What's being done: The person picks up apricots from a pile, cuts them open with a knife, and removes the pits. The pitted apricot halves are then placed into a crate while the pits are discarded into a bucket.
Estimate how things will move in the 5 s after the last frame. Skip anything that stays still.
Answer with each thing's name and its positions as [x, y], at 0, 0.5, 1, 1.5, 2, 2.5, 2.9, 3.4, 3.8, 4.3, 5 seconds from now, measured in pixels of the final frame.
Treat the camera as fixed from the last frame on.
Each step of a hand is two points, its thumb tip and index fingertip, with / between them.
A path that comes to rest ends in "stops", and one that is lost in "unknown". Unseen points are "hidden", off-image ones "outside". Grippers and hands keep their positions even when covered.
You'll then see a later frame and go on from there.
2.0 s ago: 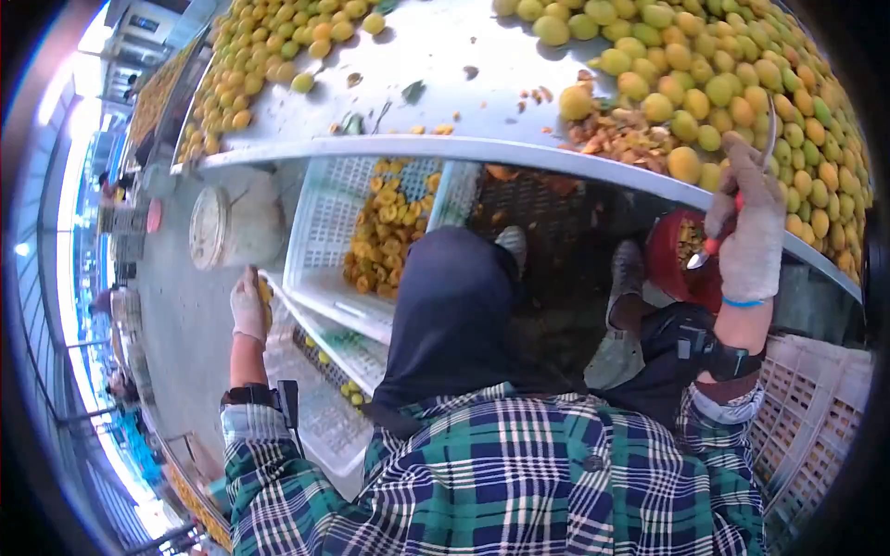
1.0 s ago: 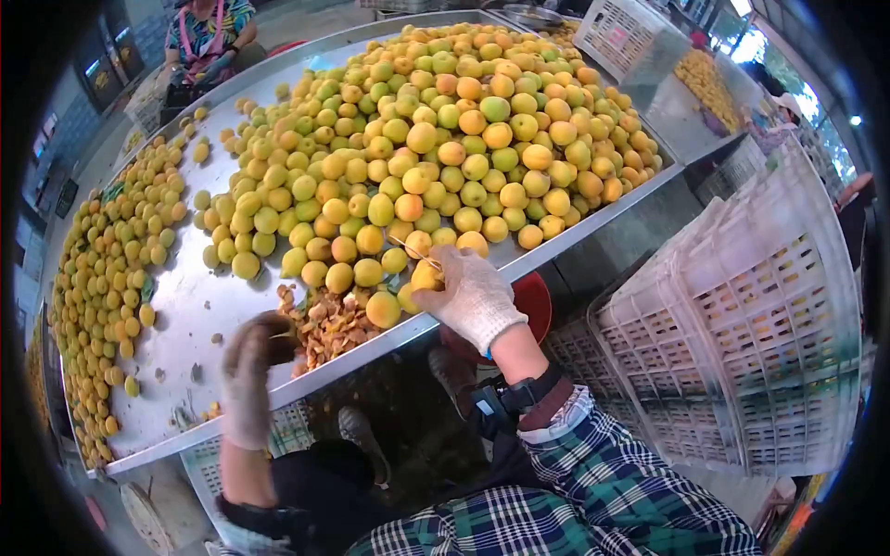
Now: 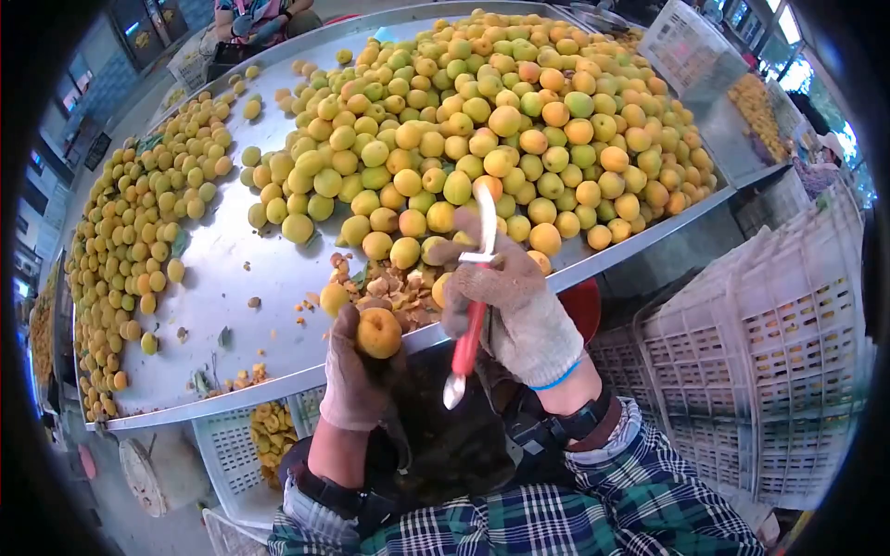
red-handled pitting knife: [478, 295] [380, 308] [391, 325] [389, 336] [385, 344] [381, 324] [378, 315] [371, 342] [372, 356] [378, 373] [468, 519]
yellow-orange apricot: [378, 332] [371, 334] [388, 346] [384, 354] [371, 361] [367, 342] [346, 335] [345, 331] [345, 337] [335, 348] [400, 464]
left hand: [339, 305]/[379, 307] [334, 305]/[379, 299] [365, 321]/[386, 319] [372, 335]/[387, 325] [343, 329]/[372, 334] [340, 316]/[365, 311] [309, 308]/[347, 303] [293, 307]/[347, 302] [290, 316]/[341, 303] [348, 373]/[334, 316] [346, 504]/[424, 435]
right hand: [462, 268]/[445, 250] [390, 352]/[388, 286] [408, 356]/[417, 269] [409, 366]/[407, 292] [383, 381]/[373, 319] [395, 355]/[404, 336] [391, 349]/[397, 353] [392, 368]/[399, 353] [380, 376]/[381, 356] [392, 410]/[404, 390] [463, 555]/[476, 505]

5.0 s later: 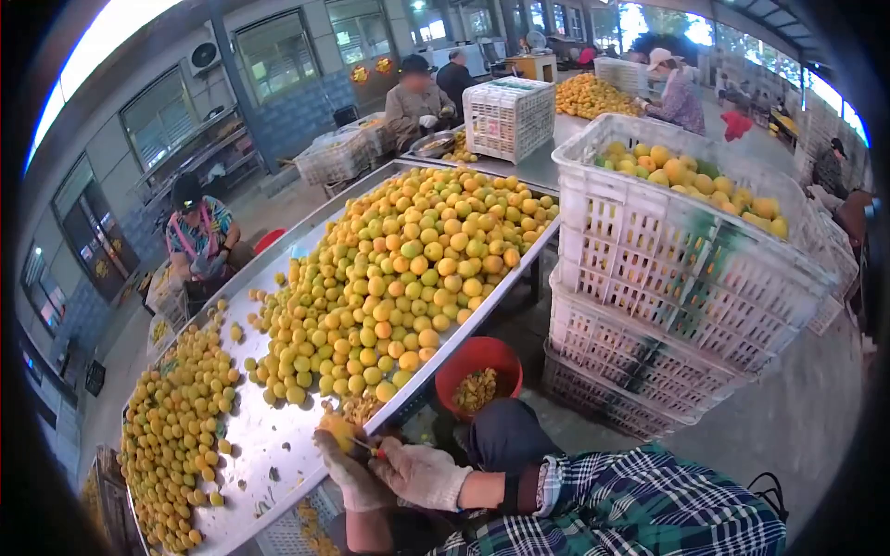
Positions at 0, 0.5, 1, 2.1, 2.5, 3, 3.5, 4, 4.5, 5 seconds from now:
red-handled pitting knife: [367, 446] [373, 456] [380, 452] [401, 452] [404, 466] [376, 462] [409, 459] [411, 451] [423, 447] [428, 441]
yellow-orange apricot: [338, 432] [343, 440] [354, 439] [397, 447] [392, 462] [377, 455] [403, 459] [391, 462] [391, 440] [401, 428]
left hand: [310, 431]/[346, 421] [310, 442]/[356, 437] [331, 439]/[358, 427] [413, 452]/[398, 435] [406, 466]/[391, 445] [386, 460]/[374, 435] [416, 472]/[396, 442] [391, 466]/[395, 447] [371, 449]/[380, 438] [395, 460]/[366, 441]
right hand: [369, 463]/[377, 447] [374, 476]/[381, 461] [387, 465]/[399, 451] [412, 452]/[417, 438] [404, 468]/[399, 455] [403, 458]/[400, 435] [406, 473]/[397, 456] [410, 476]/[378, 437] [405, 451]/[388, 436] [406, 440]/[397, 425]

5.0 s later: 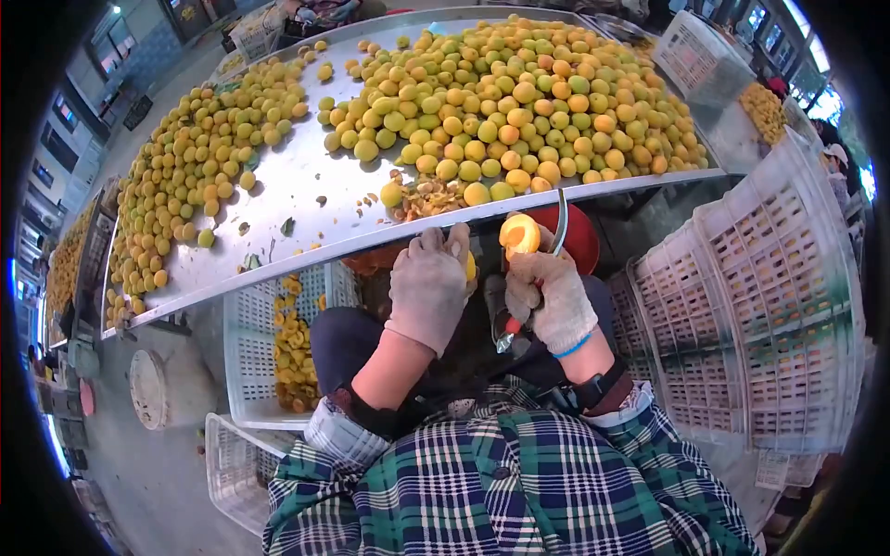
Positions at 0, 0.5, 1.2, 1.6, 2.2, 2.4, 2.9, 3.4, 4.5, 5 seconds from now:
red-handled pitting knife: [542, 275] [486, 278] [590, 202] [604, 194] [576, 214] [569, 215] [561, 218] [441, 281] [497, 169] [561, 234]
yellow-orange apricot: [512, 240] [449, 248] [443, 283] [472, 307] [472, 329] [469, 332] [466, 318] [421, 297] [331, 272] hidden
left hand: [466, 274]/[451, 233] [386, 216]/[435, 221] [418, 239]/[465, 258] [460, 261]/[494, 283] [471, 290]/[500, 305] [471, 286]/[496, 312] [454, 264]/[493, 305] [400, 220]/[452, 236] [290, 227]/[340, 239] [261, 324]/[262, 324]
right hand: [519, 258]/[514, 234] [463, 277]/[467, 225] [610, 153]/[551, 144] [544, 186]/[524, 183] [594, 167]/[531, 205] [600, 165]/[557, 188] [588, 177]/[565, 190] [426, 291]/[423, 246] [453, 166]/[459, 159] [569, 199]/[563, 207]

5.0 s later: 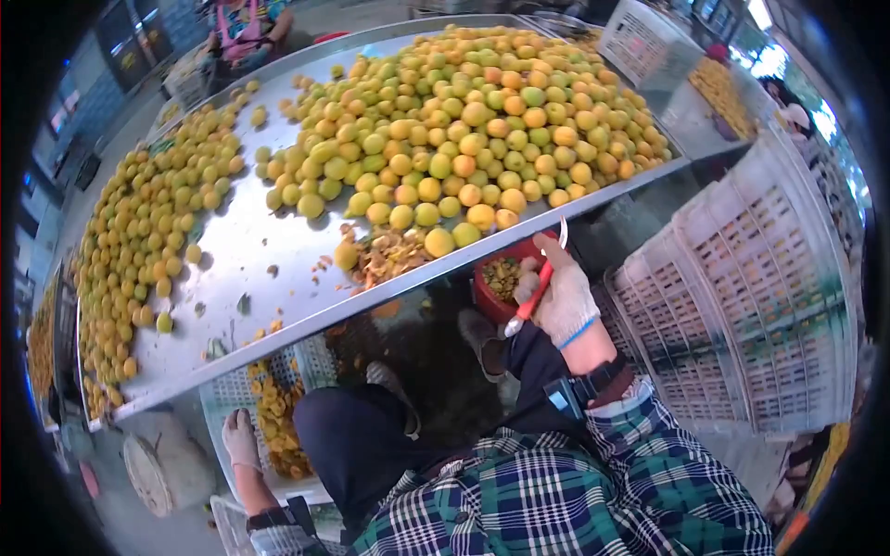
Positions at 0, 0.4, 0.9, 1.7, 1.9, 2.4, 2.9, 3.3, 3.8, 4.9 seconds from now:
red-handled pitting knife: [541, 281] [603, 249] [470, 200] [428, 215] [411, 221] [382, 222] [382, 240] [383, 249] [377, 263] [364, 260]
yellow-orange apricot: [481, 217] [481, 217] [480, 211] [412, 246] [387, 257] [371, 251] [379, 258] [381, 272] [369, 278] [341, 261]
left hand: [240, 411]/[241, 409] [302, 271]/[311, 268] [396, 219]/[412, 227] [386, 214]/[409, 216] [364, 224]/[397, 227] [347, 224]/[374, 224] [358, 234]/[373, 238] [365, 257]/[359, 247] [351, 246]/[368, 254] [318, 235]/[346, 239]
right hand: [545, 241]/[540, 250] [613, 227]/[597, 211] [480, 217]/[497, 215] [407, 228]/[415, 243] [387, 239]/[399, 237] [395, 244]/[390, 204] [398, 264]/[395, 210] [398, 273]/[398, 215] [388, 293]/[378, 248] [534, 164]/[487, 161]

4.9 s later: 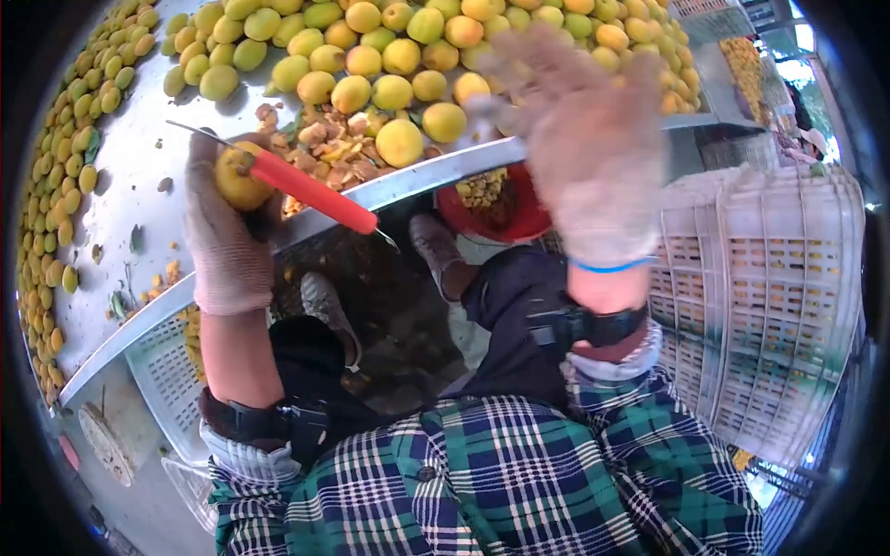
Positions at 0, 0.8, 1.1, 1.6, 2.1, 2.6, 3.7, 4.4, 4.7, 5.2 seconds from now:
red-handled pitting knife: [278, 175] [248, 157] [254, 158] [313, 165] [297, 146] [319, 129] [287, 188] [309, 179] [302, 188] [309, 199]
yellow-orange apricot: [243, 177] [211, 173] [220, 173] [277, 170] [282, 174] [265, 173] [238, 168] [253, 148] [257, 157] [271, 164]
left hand: [199, 140]/[249, 140] [189, 148]/[215, 136] [199, 146]/[228, 135] [240, 123]/[288, 124] [261, 141]/[271, 127] [217, 133]/[276, 138] [159, 150]/[251, 135] [208, 138]/[281, 137] [203, 138]/[278, 132] [224, 150]/[294, 153]
right hand: [645, 69]/[544, 28] [580, 225]/[483, 235] [607, 201]/[512, 202] [335, 204]/[367, 153] [307, 172]/[321, 150] [332, 174]/[344, 184] [305, 227]/[324, 198] [317, 221]/[350, 199] [318, 229]/[338, 186] [326, 235]/[349, 205]

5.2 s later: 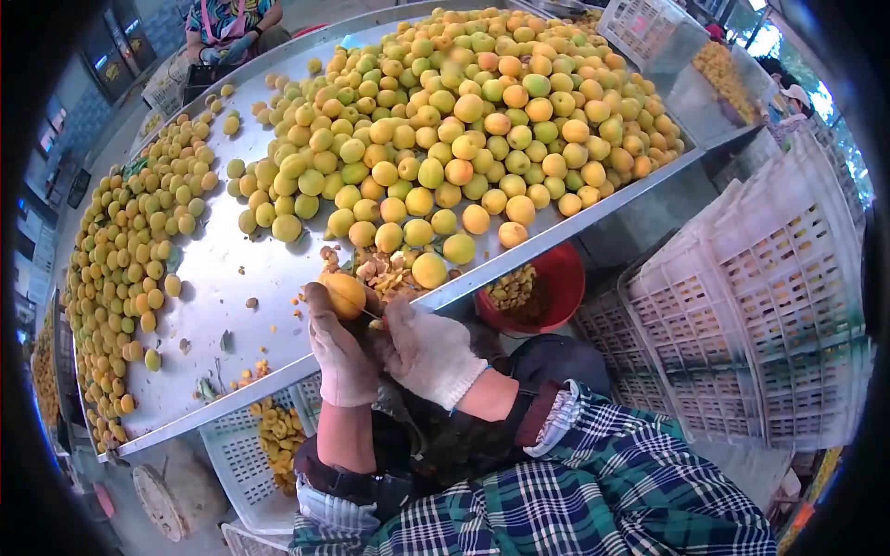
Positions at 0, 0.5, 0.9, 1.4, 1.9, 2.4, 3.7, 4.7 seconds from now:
red-handled pitting knife: [369, 316] [384, 325] [391, 321] [399, 316] [408, 310] [453, 288] [425, 328] [442, 224]
yellow-orange apricot: [342, 295] [354, 299] [388, 312] [399, 316] [406, 310] [306, 288] [366, 271] [395, 300]
left hand: [313, 286]/[355, 287] [354, 300]/[344, 278] [405, 323]/[394, 300] [426, 323]/[406, 300] [423, 333]/[398, 289] [327, 297]/[289, 273] [310, 270]/[358, 243] [359, 260]/[407, 263]
right hand: [382, 337]/[395, 318] [391, 339]/[408, 318] [416, 335]/[426, 313] [421, 329]/[421, 311] [410, 332]/[395, 300] [423, 304]/[425, 279] [417, 236]/[404, 247] [463, 141]/[440, 139]

